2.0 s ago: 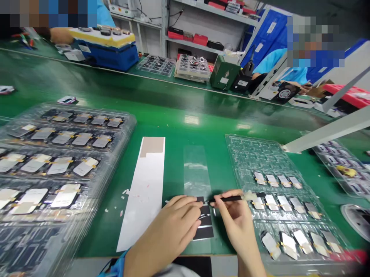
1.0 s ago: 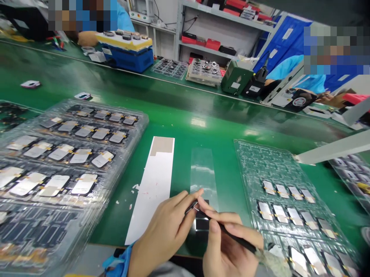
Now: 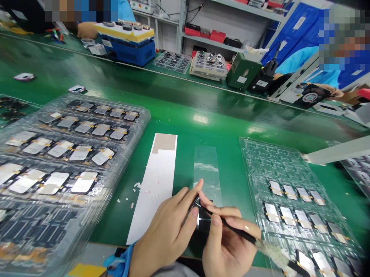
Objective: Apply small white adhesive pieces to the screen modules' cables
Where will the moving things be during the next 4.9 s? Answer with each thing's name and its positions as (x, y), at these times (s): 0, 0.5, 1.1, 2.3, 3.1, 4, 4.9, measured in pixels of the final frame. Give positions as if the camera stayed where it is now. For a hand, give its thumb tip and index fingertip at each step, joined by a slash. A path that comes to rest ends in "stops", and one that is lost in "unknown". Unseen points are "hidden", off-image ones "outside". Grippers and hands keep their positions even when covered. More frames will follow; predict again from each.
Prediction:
black tweezers with wrapped handle: (244, 235) (244, 238) (247, 238) (320, 205) (315, 204) (247, 203) (254, 205)
small screen module with flex cable: (194, 202) (194, 202) (194, 204) (280, 189) (264, 187) stops
small screen module with flex cable: hidden hidden hidden hidden (171, 231) (205, 214) (205, 213)
right hand: (219, 214)/(231, 224) (218, 217)/(231, 227) (220, 216)/(233, 226) (294, 196)/(294, 198) (297, 202)/(277, 204) (228, 201)/(230, 200) (235, 200)/(240, 202)

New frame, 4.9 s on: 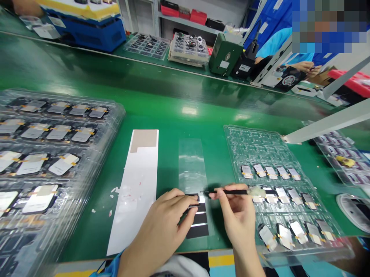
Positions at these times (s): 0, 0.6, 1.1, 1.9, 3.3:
black tweezers with wrapped handle: (237, 192) (252, 230) (254, 237) (242, 245) (231, 238)
small screen module with flex cable: (191, 207) (180, 203) (180, 200) (185, 198) (187, 199)
left hand: (191, 205)/(200, 204) (187, 205)/(198, 195) (189, 204)/(197, 193) (184, 202)/(194, 175) (182, 206)/(192, 177)
right hand: (219, 190)/(225, 190) (222, 215)/(235, 222) (218, 217)/(231, 226) (209, 221)/(224, 232) (201, 215)/(212, 227)

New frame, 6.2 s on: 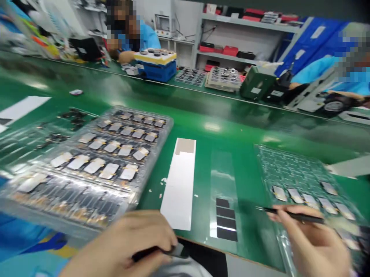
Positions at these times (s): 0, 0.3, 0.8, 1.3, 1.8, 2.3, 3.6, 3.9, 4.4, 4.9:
black tweezers with wrapped handle: (304, 218) (264, 210) (262, 209) (279, 214) (279, 229) (280, 231) (265, 225) (264, 226) (262, 224) (265, 227)
small screen module with flex cable: (162, 251) (219, 226) (224, 218) (223, 212) (219, 208) (215, 200) (216, 194) stops
left hand: (149, 215)/(143, 225) (226, 226)/(230, 230) (225, 220)/(233, 218) (222, 211)/(227, 217) (216, 205)/(216, 211) (218, 200)/(227, 201) (214, 197)/(225, 177) stops
right hand: (272, 210)/(279, 209) (245, 204)/(252, 203) (245, 205)/(250, 204) (262, 208)/(268, 210) (258, 218)/(268, 224) (252, 214)/(266, 221) (239, 207)/(253, 215) (238, 206)/(256, 215) (236, 206)/(251, 214) (240, 208)/(255, 217)

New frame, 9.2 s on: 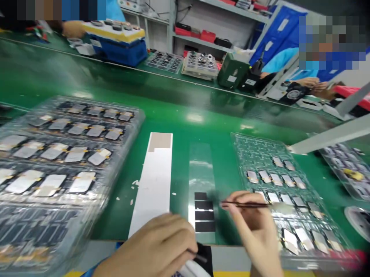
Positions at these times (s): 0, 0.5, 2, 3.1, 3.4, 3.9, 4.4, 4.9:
black tweezers with wrapped handle: (257, 205) (238, 196) (238, 213) (231, 207) (231, 207) (230, 209) (228, 210) (240, 203)
small screen module with flex cable: (195, 255) (206, 212) (188, 188) (187, 185) (186, 184) (186, 184) (185, 186) (179, 188)
left hand: (205, 244)/(199, 255) (205, 217)/(208, 218) (187, 193)/(199, 175) (188, 190)/(197, 171) (187, 191)/(197, 171) (186, 192)/(196, 171) (186, 191)/(196, 171) (178, 188)/(187, 179)
right hand: (234, 203)/(240, 203) (218, 195)/(222, 194) (209, 199)/(220, 203) (204, 193)/(213, 198) (204, 194)/(213, 197) (201, 194)/(209, 199) (200, 195)/(208, 199) (221, 193)/(211, 190)

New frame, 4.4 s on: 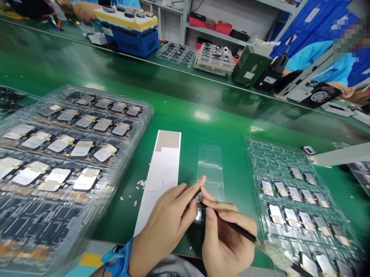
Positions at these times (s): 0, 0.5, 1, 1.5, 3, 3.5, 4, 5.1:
black tweezers with wrapped handle: (247, 235) (263, 228) (282, 198) (308, 167) hidden hidden hidden (251, 207)
small screen module with flex cable: (195, 197) (185, 197) (245, 192) (285, 169) (288, 172) stops
small screen module with flex cable: (29, 173) (29, 173) (29, 173) (29, 173) (29, 173) outside outside (212, 217)
left hand: (194, 199)/(206, 177) (186, 196)/(196, 186) (184, 199)/(187, 171) (176, 193)/(178, 169) (154, 228)/(161, 203) (2, 180)/(37, 166) (1, 177)/(35, 168) (211, 221)/(218, 219)
right hand: (212, 208)/(222, 217) (237, 210)/(226, 206) (256, 194)/(252, 200) (293, 167)/(297, 168) unknown

